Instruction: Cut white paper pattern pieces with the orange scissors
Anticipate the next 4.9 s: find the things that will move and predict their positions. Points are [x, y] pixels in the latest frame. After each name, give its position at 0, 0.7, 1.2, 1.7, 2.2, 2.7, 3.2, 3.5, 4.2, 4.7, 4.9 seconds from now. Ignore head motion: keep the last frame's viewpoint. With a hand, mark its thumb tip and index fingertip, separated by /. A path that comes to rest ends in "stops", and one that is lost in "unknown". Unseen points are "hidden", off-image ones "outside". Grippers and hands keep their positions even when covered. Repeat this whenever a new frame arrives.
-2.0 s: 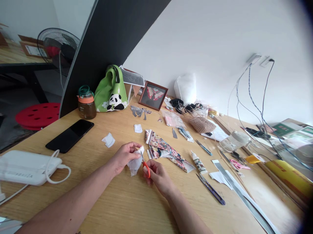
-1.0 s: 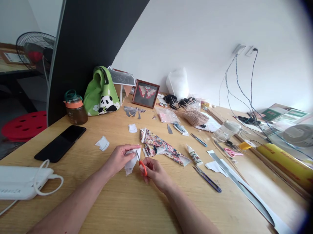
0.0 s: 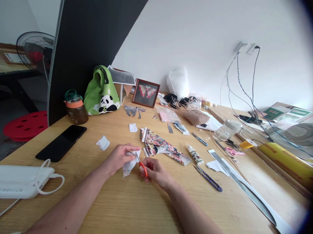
orange-handled scissors: [141, 165] [141, 166] [142, 166] [142, 167] [142, 167] [143, 165] [147, 159] [143, 163] [150, 153] [146, 157] [148, 156]
white paper pattern piece: [130, 163] [130, 165] [131, 166] [131, 166] [130, 167] [131, 164] [129, 160] [128, 156] [133, 160] [136, 169] [136, 166]
left hand: [138, 157]/[142, 149] [137, 159]/[143, 151] [137, 160]/[144, 152] [137, 162]/[144, 153] [138, 163]/[145, 154] [138, 161]/[142, 147] [133, 155]/[136, 142] [131, 152]/[132, 140] [136, 157]/[138, 140] [138, 169]/[145, 146] [137, 168]/[142, 148]
right hand: [139, 168]/[144, 170] [138, 170]/[144, 171] [137, 171]/[144, 171] [137, 170]/[145, 171] [137, 170]/[145, 171] [138, 169]/[144, 171] [143, 160]/[147, 164] [140, 165]/[144, 168] [150, 155]/[147, 154] [146, 160]/[144, 161] [148, 158]/[145, 158]

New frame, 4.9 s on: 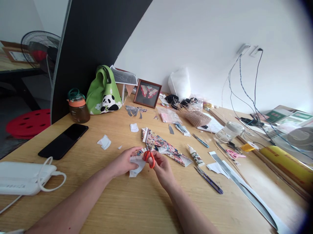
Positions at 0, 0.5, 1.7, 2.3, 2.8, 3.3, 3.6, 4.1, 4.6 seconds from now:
orange-handled scissors: [149, 156] [152, 154] [153, 153] [153, 154] [142, 167] stops
white paper pattern piece: [137, 166] [137, 151] [142, 153] [137, 149] [131, 142] [131, 145] stops
left hand: [138, 168]/[143, 148] [138, 155]/[138, 147] [144, 153]/[147, 154] [143, 156]/[142, 151] [138, 149]/[134, 145] [138, 152]/[135, 148] stops
right hand: [149, 158]/[146, 159] [152, 155]/[149, 155] [153, 154]/[150, 155] [152, 155]/[150, 155] [139, 167]/[143, 172] stops

